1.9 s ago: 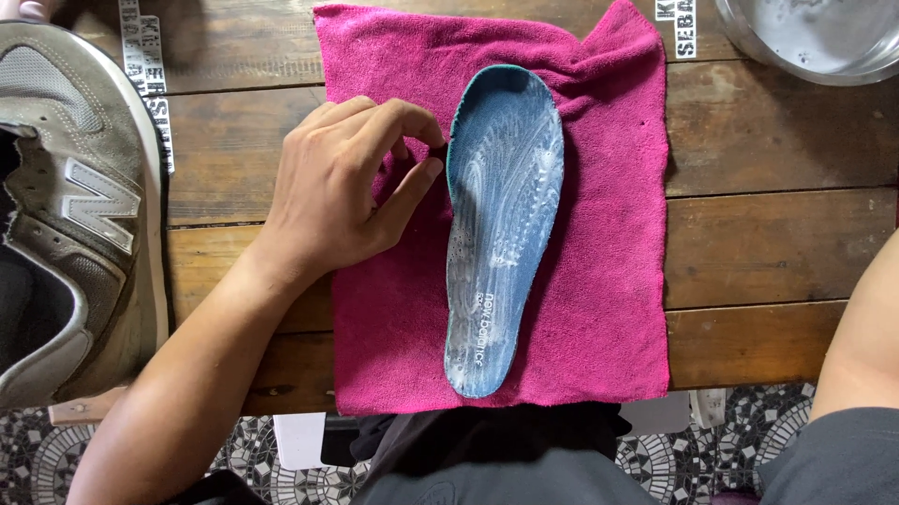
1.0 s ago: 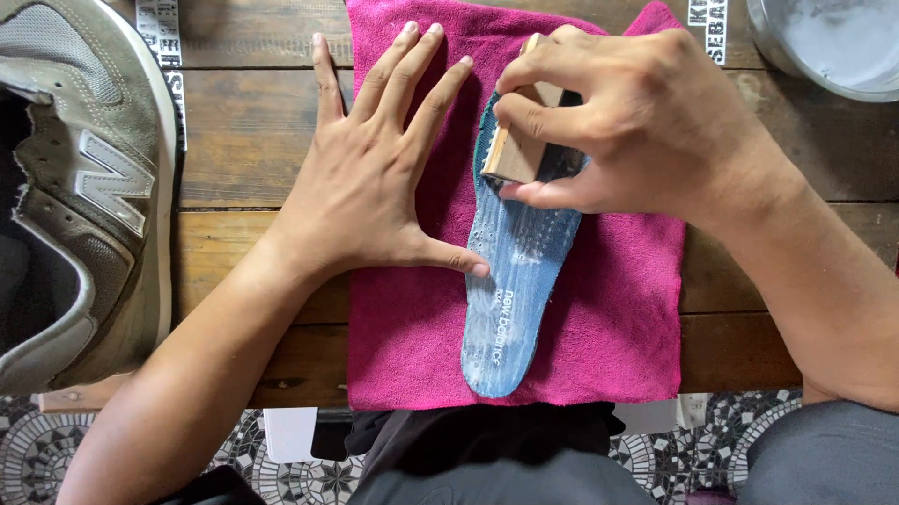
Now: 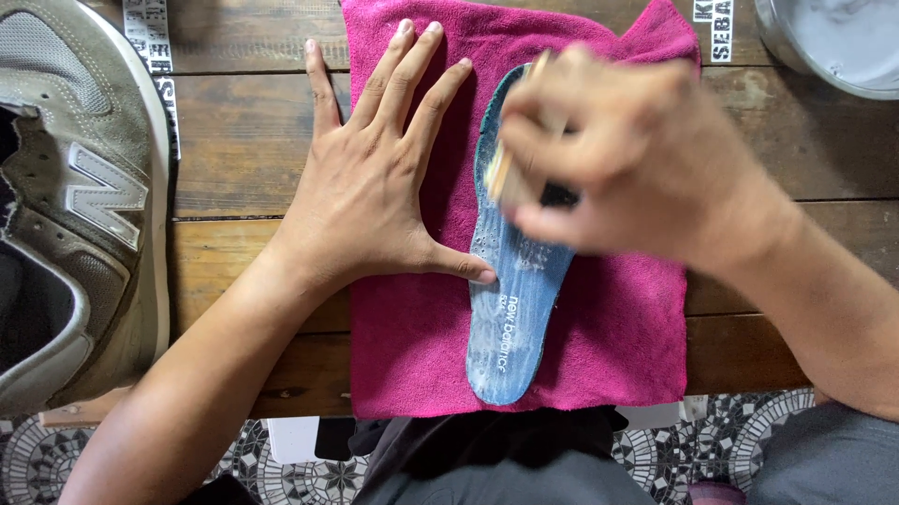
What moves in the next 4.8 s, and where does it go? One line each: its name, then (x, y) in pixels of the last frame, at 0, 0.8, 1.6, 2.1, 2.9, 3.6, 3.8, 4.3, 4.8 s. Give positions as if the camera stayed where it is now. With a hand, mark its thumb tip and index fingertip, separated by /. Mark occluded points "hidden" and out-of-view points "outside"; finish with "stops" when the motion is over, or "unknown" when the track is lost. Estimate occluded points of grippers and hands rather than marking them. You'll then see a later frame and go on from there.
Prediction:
wooden scrub brush: (523, 137) (517, 123) (543, 96) (511, 123) (493, 133) (514, 216) (540, 93) (552, 145) (543, 268)
left hand: (504, 289)/(468, 55) (500, 289)/(471, 55) (501, 288)/(470, 53) (498, 287)/(468, 55) (496, 285)/(466, 57) (499, 280)/(467, 56) (497, 288)/(468, 53) (498, 288)/(468, 53) (498, 286)/(508, 81)
right hand: (496, 182)/(522, 155) (495, 165)/(514, 125) (516, 129)/(542, 87) (485, 158)/(507, 112) (466, 160)/(491, 133) (483, 238)/(500, 213) (504, 128)/(533, 97) (507, 195)/(537, 176) (511, 302)/(524, 270)

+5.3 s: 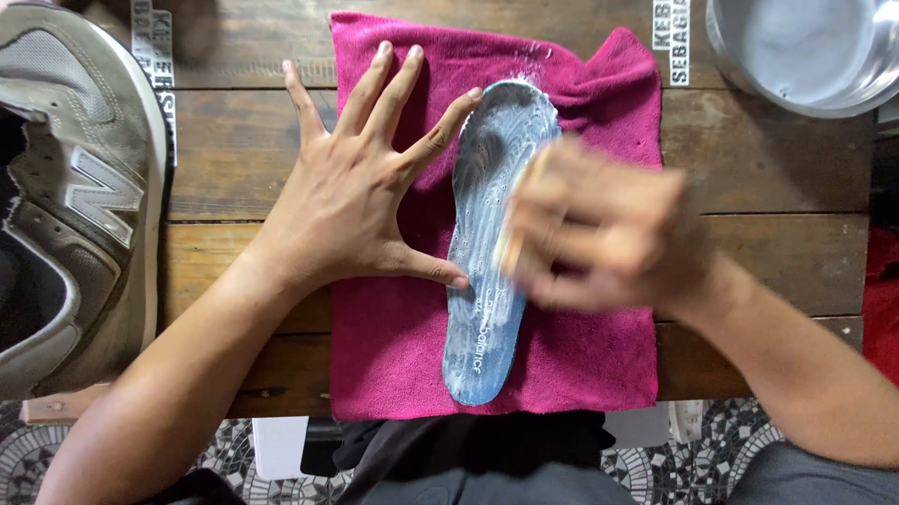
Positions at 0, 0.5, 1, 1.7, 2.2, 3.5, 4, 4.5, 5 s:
wooden scrub brush: (530, 217) (560, 182) (536, 281) (567, 202) (518, 340) (512, 347) (479, 339) (495, 303) (480, 352)
left hand: (471, 294)/(481, 97) (472, 289)/(487, 116) (474, 286)/(486, 117) (476, 287)/(488, 116) (475, 284)/(490, 118) (480, 224)/(497, 119) (480, 235)/(495, 124) (468, 218)/(494, 128) (462, 215)/(498, 129)
right hand: (501, 254)/(519, 225) (523, 237)/(541, 216) (503, 321)/(524, 300) (529, 261)/(537, 235) (504, 387)/(472, 358) (497, 407)/(495, 312) (469, 372)/(454, 307) (481, 373)/(465, 298) (480, 391)/(446, 320)

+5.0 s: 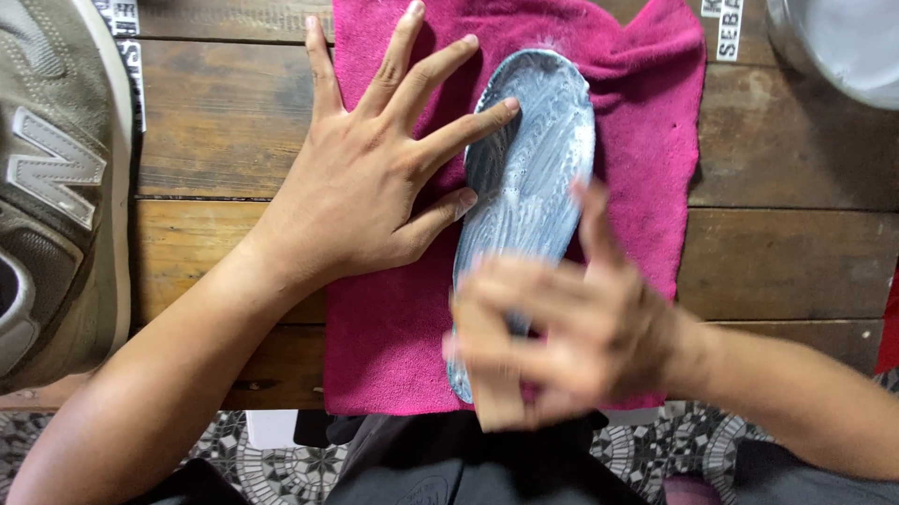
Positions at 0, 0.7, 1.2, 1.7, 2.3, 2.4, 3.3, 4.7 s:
wooden scrub brush: (490, 361) (498, 382) (505, 311) (559, 188) (491, 391) (508, 304) (518, 272) (510, 310)
left hand: (475, 204)/(524, 106) (482, 203)/(520, 101) (485, 205)/(518, 101) (493, 206)/(513, 83) (491, 208)/(510, 90) (492, 207)/(509, 90) (492, 198)/(505, 85) (498, 206)/(511, 87)
right hand: (489, 405)/(453, 322) (489, 363)/(466, 353) (494, 323)/(482, 289) (513, 279)/(531, 190) (498, 419)/(466, 361) (500, 317)/(488, 281) (476, 320)/(486, 281) (487, 356)/(483, 305)

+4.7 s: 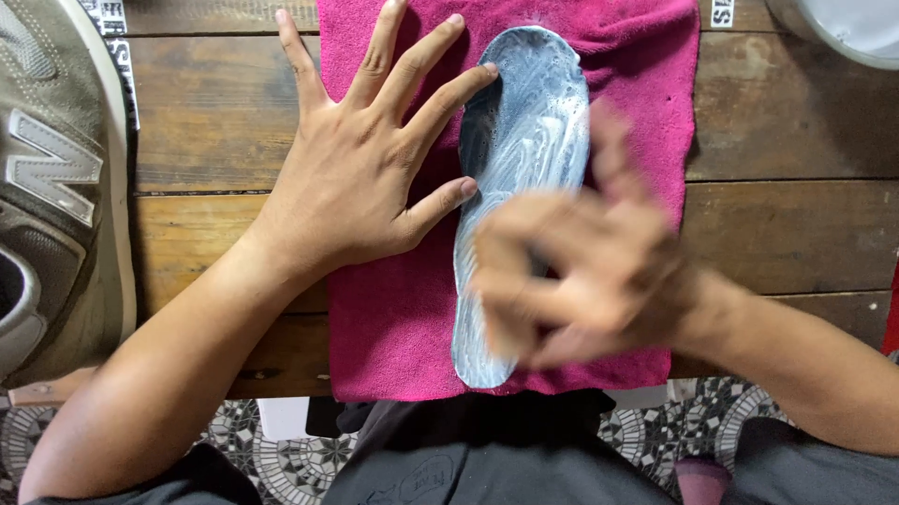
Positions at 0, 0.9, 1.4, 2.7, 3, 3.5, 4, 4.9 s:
wooden scrub brush: (504, 292) (547, 248) (495, 332) (509, 147) (504, 187) (544, 115) (512, 223) (548, 106)
left hand: (490, 188)/(498, 67) (494, 187)/(499, 65) (487, 192)/(499, 64) (482, 189)/(490, 52) stops
right hand: (483, 338)/(477, 288) (512, 294)/(520, 237) (500, 379)/(473, 300) (482, 225)/(490, 122) (486, 244)/(470, 148) (504, 225)/(518, 103) (499, 277)/(472, 185) (507, 206)/(512, 92)

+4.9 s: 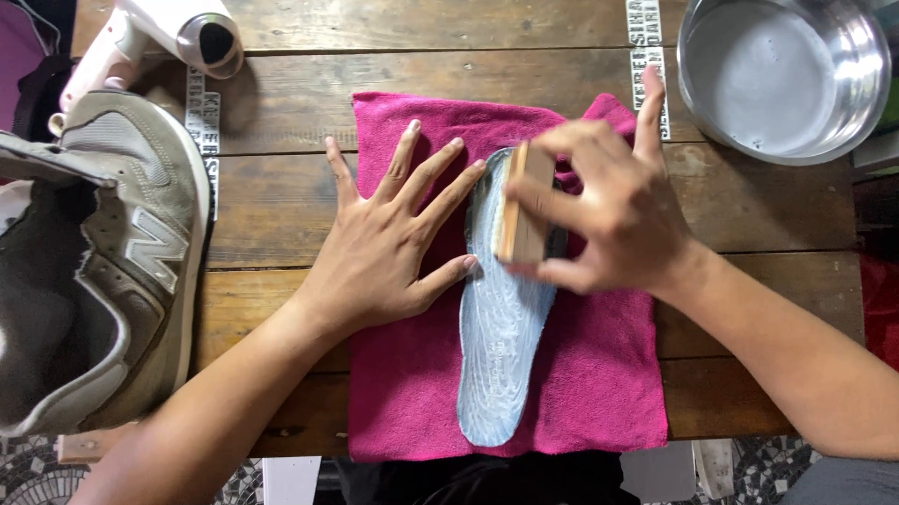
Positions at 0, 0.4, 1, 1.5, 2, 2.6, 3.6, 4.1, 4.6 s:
wooden scrub brush: (524, 205) (525, 256) (523, 186) (514, 257) (486, 249) (522, 230) (517, 244) (553, 223) (539, 245)
left hand: (482, 267)/(485, 168) (481, 268)/(485, 168) (484, 266)/(483, 164) (481, 265)/(474, 164) (475, 263)/(461, 155) (478, 265)/(465, 153) (479, 266)/(487, 169) (483, 267)/(489, 178) (481, 264)/(493, 178)
right hand: (498, 281)/(496, 196) (504, 319)/(496, 239) (499, 262)/(503, 189) (500, 320)/(485, 238) (480, 298)/(462, 225) (500, 294)/(493, 215) (500, 299)/(497, 233) (520, 288)/(530, 230) (518, 311)/(515, 226)

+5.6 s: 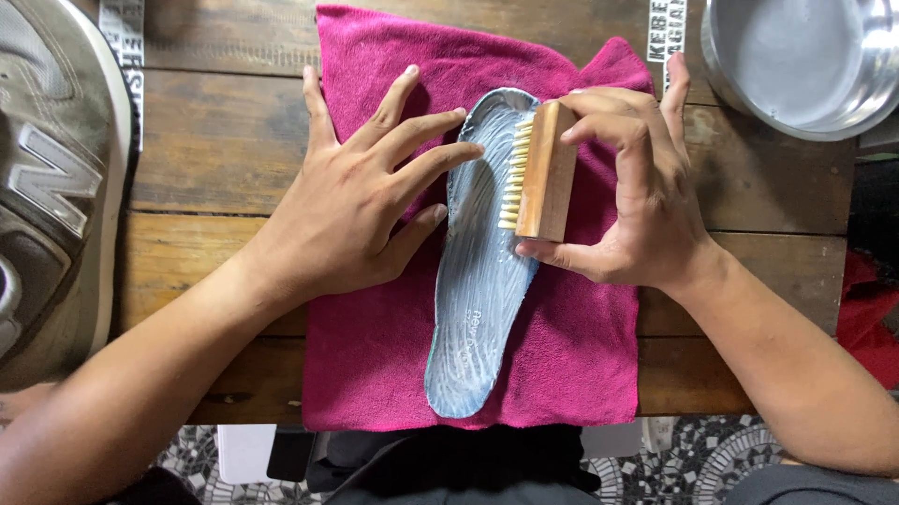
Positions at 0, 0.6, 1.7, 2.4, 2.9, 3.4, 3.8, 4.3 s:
wooden scrub brush: (541, 171) (533, 171) (497, 265) (509, 243) (500, 276) (504, 279) (500, 314) (510, 319)
left hand: (438, 215)/(481, 153) (450, 207)/(466, 202) (459, 199)/(467, 155) (451, 213)/(480, 167) (442, 212)/(462, 165) (446, 213)/(462, 167) stops
right hand: (513, 258)/(570, 140) (516, 255)/(557, 143) (498, 335)/(501, 239) (502, 325)/(526, 225) (499, 333)/(513, 249) (503, 340)/(522, 250) (503, 366)/(511, 287) (521, 375)/(513, 291)

